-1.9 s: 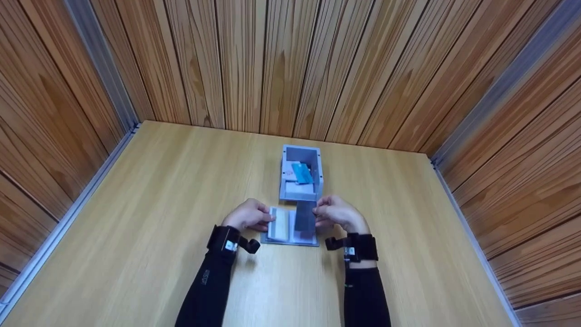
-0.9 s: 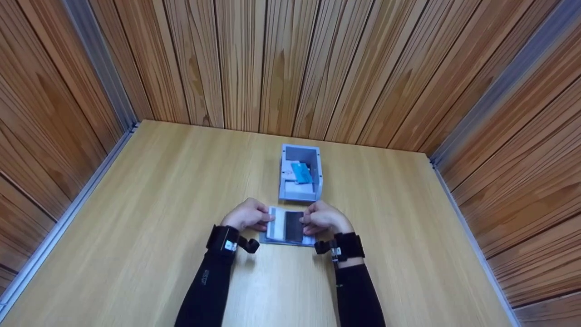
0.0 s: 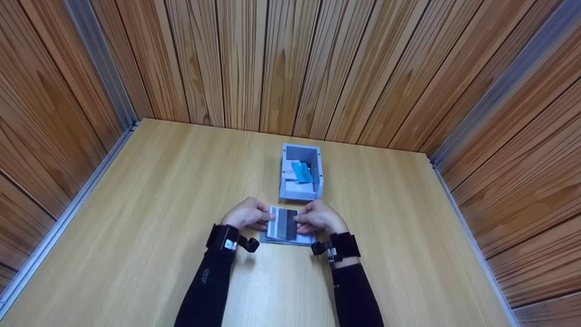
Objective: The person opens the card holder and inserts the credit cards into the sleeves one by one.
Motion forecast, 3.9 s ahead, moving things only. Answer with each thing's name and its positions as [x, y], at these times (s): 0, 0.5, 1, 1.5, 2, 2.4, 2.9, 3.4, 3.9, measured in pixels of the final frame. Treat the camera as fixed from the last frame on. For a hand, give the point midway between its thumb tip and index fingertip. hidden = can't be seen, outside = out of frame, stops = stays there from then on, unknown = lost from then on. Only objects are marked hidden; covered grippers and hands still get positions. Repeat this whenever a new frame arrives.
black credit card: [288, 224] [279, 223] [278, 223] [275, 222] [274, 223] [277, 223] hidden hidden hidden
left hand: [278, 219] [279, 219] [279, 220] [277, 219] [271, 219] [284, 193] [312, 166] [307, 170] [314, 178]

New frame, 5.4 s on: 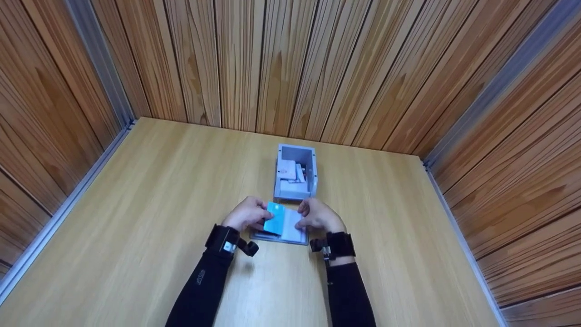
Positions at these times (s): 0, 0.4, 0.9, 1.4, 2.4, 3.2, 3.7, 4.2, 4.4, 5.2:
turquoise credit card: [274, 218] [273, 220] [273, 221] [274, 221] [275, 221] [278, 221] [283, 222] [288, 223] stops

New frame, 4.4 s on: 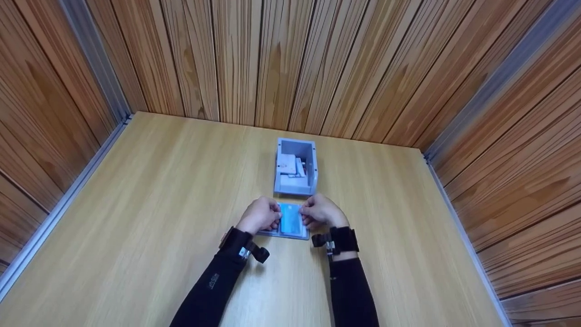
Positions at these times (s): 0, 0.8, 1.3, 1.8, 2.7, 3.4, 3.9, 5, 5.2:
right hand: [304, 213] [307, 211] [307, 210] [307, 211] [319, 182] [299, 163] [293, 166] [297, 160] [299, 158]

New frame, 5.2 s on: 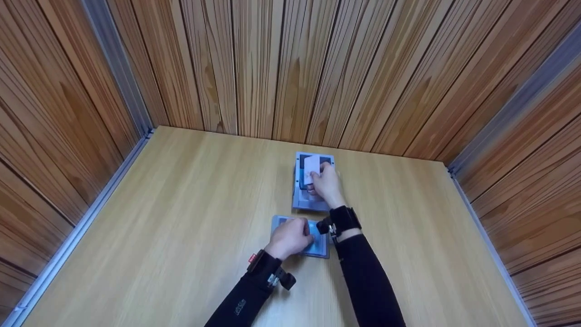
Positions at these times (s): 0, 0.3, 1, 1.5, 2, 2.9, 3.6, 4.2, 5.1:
turquoise credit card: [314, 237] [314, 237] [314, 233] [315, 233] [309, 231] [307, 230] [304, 229] [291, 233] [290, 234]
white credit card: [311, 170] [322, 175] [341, 189] [348, 192] [345, 195] [342, 199] [341, 202] [336, 208] [316, 225]
left hand: [314, 238] [314, 238] [321, 238] [320, 236] [314, 242] [313, 238] [311, 234] [288, 228] [287, 230]
right hand: [318, 173] [328, 180] [346, 190] [353, 193] [348, 196] [345, 200] [345, 202] [343, 207] [326, 228]

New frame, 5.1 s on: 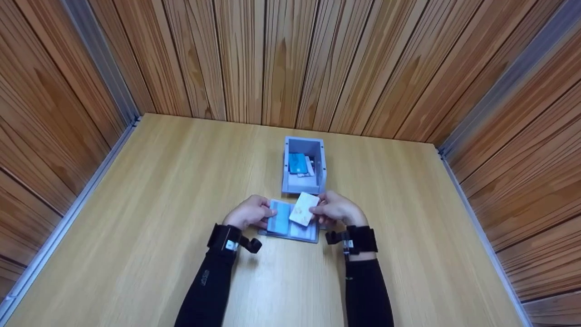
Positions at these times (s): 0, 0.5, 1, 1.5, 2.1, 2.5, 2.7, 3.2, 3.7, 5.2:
white credit card: [304, 209] [294, 218] [287, 217] [281, 216] [280, 216] [281, 216] [281, 216] [279, 218] [278, 219] [282, 226]
left hand: [277, 215] [280, 215] [278, 214] [279, 214] [279, 214] [280, 212] [281, 211] [277, 215] [274, 215] [310, 171]
right hand: [315, 212] [308, 218] [300, 220] [294, 222] [294, 219] [294, 218] [295, 220] [296, 223] [305, 215] [325, 205]

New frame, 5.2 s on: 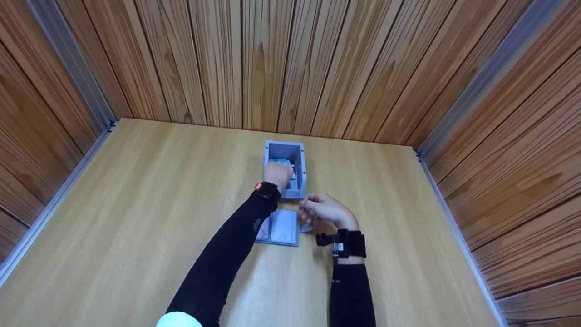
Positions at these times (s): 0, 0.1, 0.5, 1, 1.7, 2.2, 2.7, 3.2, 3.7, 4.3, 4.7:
turquoise credit card: [282, 163] [283, 165] [286, 170] [290, 177] [268, 179] [255, 187] [264, 213] [263, 215] [263, 215] [263, 218] [259, 222]
right hand: [305, 209] [305, 208] [304, 208] [301, 210] [300, 209] [298, 211] [295, 218] stops

